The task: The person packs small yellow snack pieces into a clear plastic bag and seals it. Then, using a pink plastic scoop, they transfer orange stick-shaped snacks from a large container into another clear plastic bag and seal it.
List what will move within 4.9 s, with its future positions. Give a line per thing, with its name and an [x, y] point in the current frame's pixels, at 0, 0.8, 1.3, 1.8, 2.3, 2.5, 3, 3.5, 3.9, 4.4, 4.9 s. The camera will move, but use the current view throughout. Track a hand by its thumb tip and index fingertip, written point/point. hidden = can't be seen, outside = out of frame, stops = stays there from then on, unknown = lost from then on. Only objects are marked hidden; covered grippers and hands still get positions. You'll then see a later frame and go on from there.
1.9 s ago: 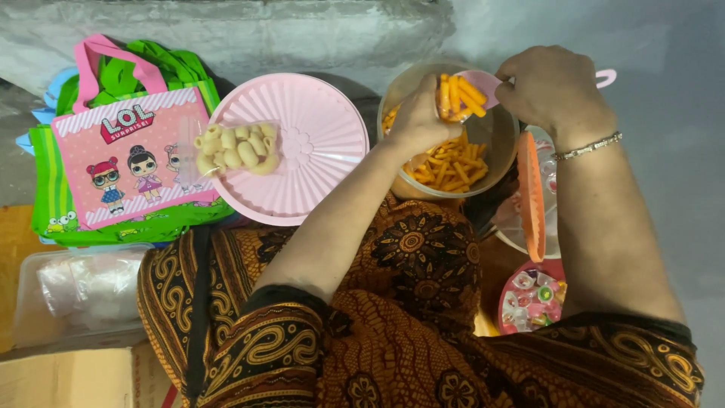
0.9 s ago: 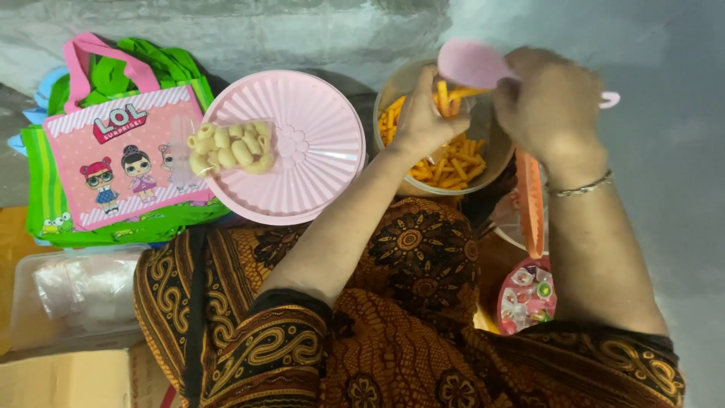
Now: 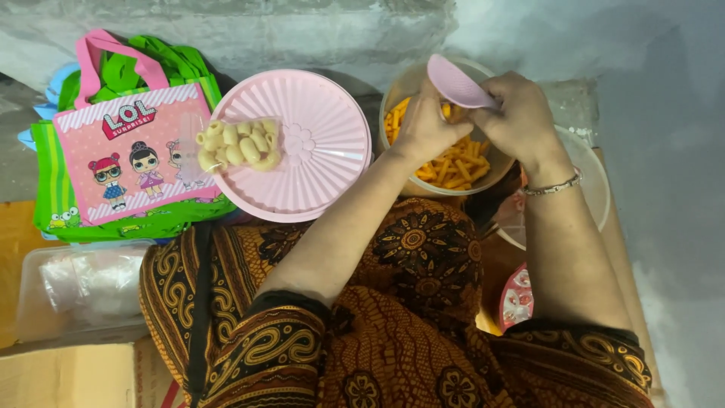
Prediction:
pink plastic scoop: [463, 87] [456, 90] [444, 106] [449, 119] [457, 131] [503, 94] [488, 119] [458, 155] [498, 138] [491, 124] [479, 133]
clear plastic bag of orange snack sticks: [447, 111] [447, 128] [437, 139] [432, 144] [450, 154] [463, 105] [466, 102] [460, 160] [454, 137] [452, 126] [447, 130]
left hand: [474, 125]/[446, 81] [456, 132]/[451, 115] [430, 124]/[435, 121] [432, 100]/[436, 102] [431, 113]/[420, 93] [430, 117]/[421, 104] [427, 122]/[421, 111] [425, 119]/[418, 113] [439, 125]/[447, 119] [439, 136]/[439, 111] [430, 126]/[431, 104]
right hand: [467, 111]/[471, 110] [460, 125]/[461, 123] [444, 135]/[449, 132] [449, 153]/[455, 127] [465, 158]/[471, 153] [490, 117]/[487, 115] [479, 139]/[479, 140] [475, 182]/[476, 173] [485, 154]/[485, 142] [480, 141]/[485, 129] [469, 146]/[475, 134]

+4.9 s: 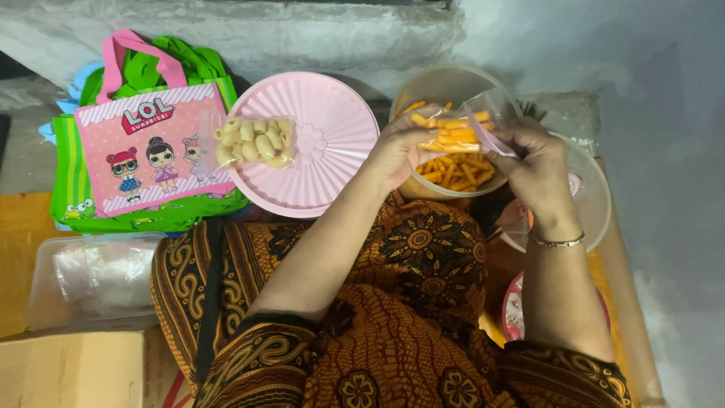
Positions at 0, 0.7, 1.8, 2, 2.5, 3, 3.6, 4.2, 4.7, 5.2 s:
pink plastic scoop: [488, 136] [492, 140] [475, 144] [474, 148] [449, 160] [455, 137] [490, 83] [486, 78] [486, 93] [475, 99]
clear plastic bag of orange snack sticks: [458, 133] [450, 138] [422, 133] [420, 131] [415, 132] [415, 127] [434, 110] [453, 120] [450, 125] [448, 125]
left hand: [440, 129]/[442, 108] [460, 156]/[445, 129] [434, 156]/[426, 117] [433, 150]/[425, 116] [433, 153]/[422, 118] [429, 149]/[419, 116] [446, 126]/[436, 99] [471, 132]/[453, 110] [456, 143]/[447, 110] [457, 145]/[445, 111]
right hand: [479, 148]/[485, 137] [468, 148]/[475, 136] [451, 134]/[457, 136] [439, 143]/[447, 148] [435, 152]/[439, 161] [453, 132]/[450, 134] [520, 91]/[521, 103] [515, 87]/[497, 91] [510, 99]/[498, 98] [501, 103]/[487, 96]

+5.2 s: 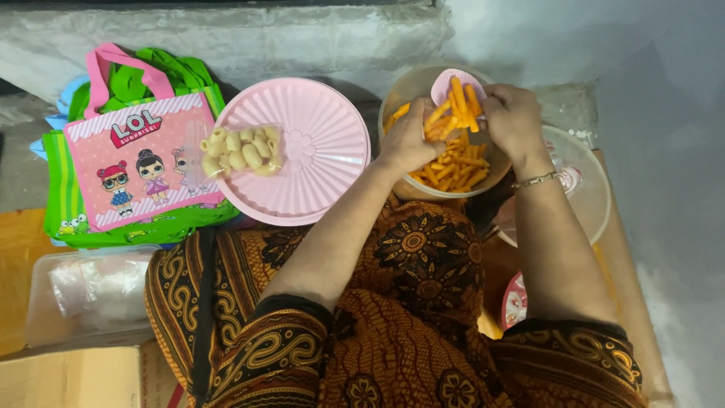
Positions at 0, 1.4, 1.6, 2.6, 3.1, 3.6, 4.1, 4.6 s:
pink plastic scoop: [463, 96] [451, 87] [460, 75] [439, 99] [452, 86] [460, 89] [461, 96] [491, 91]
left hand: [447, 144]/[433, 110] [439, 142]/[423, 109] [440, 142]/[422, 104] [443, 149]/[425, 118] [439, 147]/[423, 117] [446, 136]/[425, 107] [448, 151]/[428, 99] [442, 150]/[442, 124]
right hand: [490, 99]/[476, 93] [433, 118]/[457, 99] [444, 109]/[463, 94] [436, 121]/[446, 116] [436, 112]/[451, 111] [453, 113]/[464, 111] [450, 124]/[457, 124] [464, 122]/[471, 119]

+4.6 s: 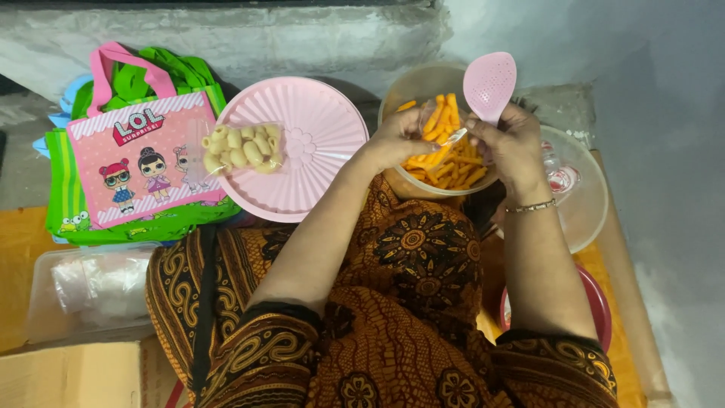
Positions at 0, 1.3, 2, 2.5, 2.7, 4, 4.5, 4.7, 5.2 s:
pink plastic scoop: [489, 91] [518, 82] [469, 84] [463, 106] [457, 114] [466, 107] [451, 118] [436, 134] [422, 151]
clear plastic bag of orange snack sticks: [438, 133] [435, 127] [433, 158] [426, 165] [425, 172] [431, 174] [423, 184] [426, 195] [428, 200]
left hand: [442, 149]/[441, 123] [448, 143]/[444, 127] [451, 160]/[449, 141] [445, 168]/[447, 137] [449, 174]/[449, 152] [452, 168]/[462, 150] [442, 176]/[448, 148] [450, 185]/[451, 140] [441, 180]/[448, 149]
right hand: [463, 121]/[470, 118] [476, 106]/[490, 102] [451, 120]/[459, 98] [450, 142]/[449, 122] [451, 151]/[456, 141] [452, 132]/[457, 121] [447, 139]/[447, 131] [436, 157]/[441, 148] [433, 171]/[432, 153]

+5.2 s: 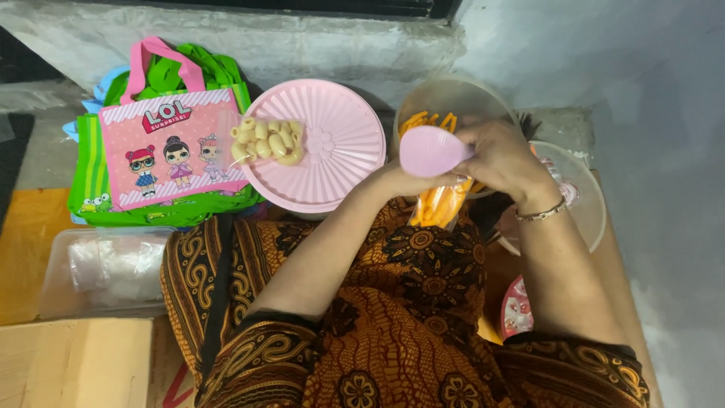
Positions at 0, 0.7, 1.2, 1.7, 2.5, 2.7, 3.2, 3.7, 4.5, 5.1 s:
pink plastic scoop: [437, 152] [481, 110] [455, 140] [447, 146] [459, 135] [491, 108] [452, 148] [466, 127] [468, 137] [470, 142]
clear plastic bag of orange snack sticks: [439, 199] [444, 180] [434, 191] [426, 191] [429, 180] [436, 171] [427, 184] [433, 166] [439, 173] [434, 177]
left hand: [453, 181]/[460, 153] [462, 181]/[463, 148] [452, 189]/[457, 158] [441, 178]/[447, 150] [448, 165]/[456, 142] [450, 164]/[451, 139] [449, 171]/[457, 150] [443, 175]/[447, 139] [448, 178]/[452, 162] [446, 183]/[454, 164]
right hand: [447, 171]/[447, 154] [465, 133]/[469, 126] [460, 164]/[458, 152] [460, 165]/[463, 155] [462, 152]/[466, 141] [475, 126]/[480, 128] [464, 157]/[461, 149] [455, 142]/[458, 126] [473, 156]/[473, 139] [476, 160]/[467, 147]

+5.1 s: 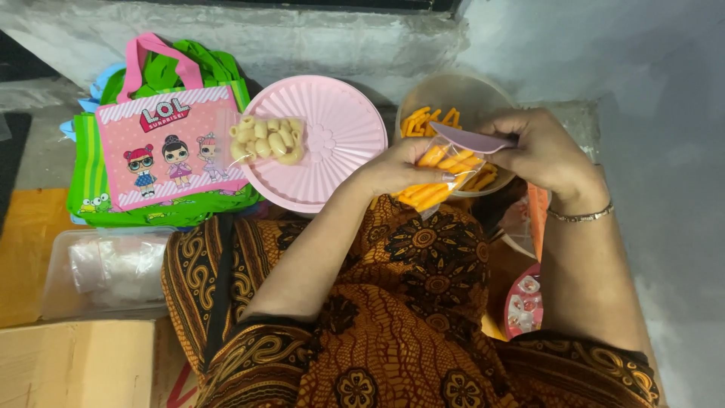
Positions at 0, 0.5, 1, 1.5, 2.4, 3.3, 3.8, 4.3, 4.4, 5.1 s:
pink plastic scoop: [473, 139] [448, 166] [458, 148] [472, 128] [455, 153] [451, 134] [468, 152] [461, 146] [469, 139] [435, 158]
clear plastic bag of orange snack sticks: [437, 176] [426, 193] [427, 182] [432, 177] [423, 187] [422, 181] [423, 179] [427, 178] [430, 176] [426, 193]
left hand: [450, 181]/[457, 162] [446, 191]/[449, 166] [449, 174]/[457, 153] [445, 177]/[450, 156] [444, 186]/[448, 150] [440, 168]/[447, 149] [432, 161]/[441, 146] [437, 162]/[439, 134] [432, 165]/[437, 142] [433, 183]/[440, 173]
right hand: [480, 158]/[471, 144] [453, 174]/[455, 162] [460, 170]/[460, 152] [475, 144]/[469, 137] [486, 159]/[470, 146] [444, 160]/[440, 141] [461, 167]/[462, 155] [451, 162]/[457, 144] [449, 155]/[462, 139] [430, 166]/[439, 148]

